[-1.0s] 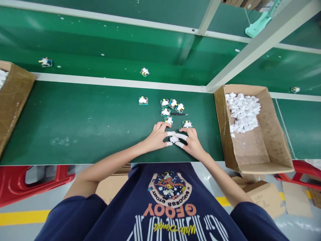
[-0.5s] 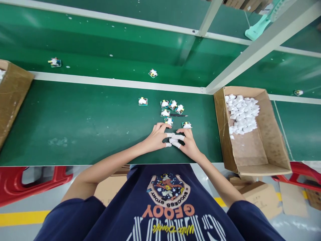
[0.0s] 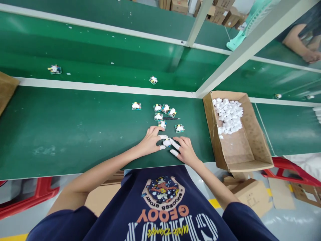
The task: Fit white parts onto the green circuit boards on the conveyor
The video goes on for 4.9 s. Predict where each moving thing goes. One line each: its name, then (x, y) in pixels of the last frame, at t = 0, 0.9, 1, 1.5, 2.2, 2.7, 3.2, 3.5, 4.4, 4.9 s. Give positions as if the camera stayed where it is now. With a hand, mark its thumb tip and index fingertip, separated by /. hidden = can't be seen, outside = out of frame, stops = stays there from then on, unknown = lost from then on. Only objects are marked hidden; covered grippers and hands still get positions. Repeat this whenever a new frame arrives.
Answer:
green circuit board with white part: (167, 143) (176, 136) (181, 132) (208, 67) (222, 74) (235, 82) stops
green circuit board with white blobs: (153, 80) (153, 80) (153, 80) (153, 80) (146, 108) (139, 130) (154, 133) (155, 133) (161, 137) (172, 142)
handful of small white plastic parts: hidden hidden hidden hidden (226, 125) (226, 125) (220, 130) (221, 130) (190, 140) (179, 143)
left hand: (164, 146)/(167, 138) (161, 138)/(166, 133) (161, 132)/(165, 125) (198, 75)/(194, 73) (179, 81)/(177, 76) (156, 128)/(156, 124) (162, 138)/(160, 136) (157, 136)/(156, 133) (160, 140)/(159, 135) (164, 149)/(161, 142)
right hand: (172, 149)/(170, 141) (176, 152)/(177, 139) (188, 152)/(189, 140) (230, 155)/(238, 147) (233, 130)/(230, 128) (228, 129)/(222, 128) (225, 135)/(223, 136) (224, 132)/(223, 134) (193, 140)/(193, 139) (181, 146)/(178, 141)

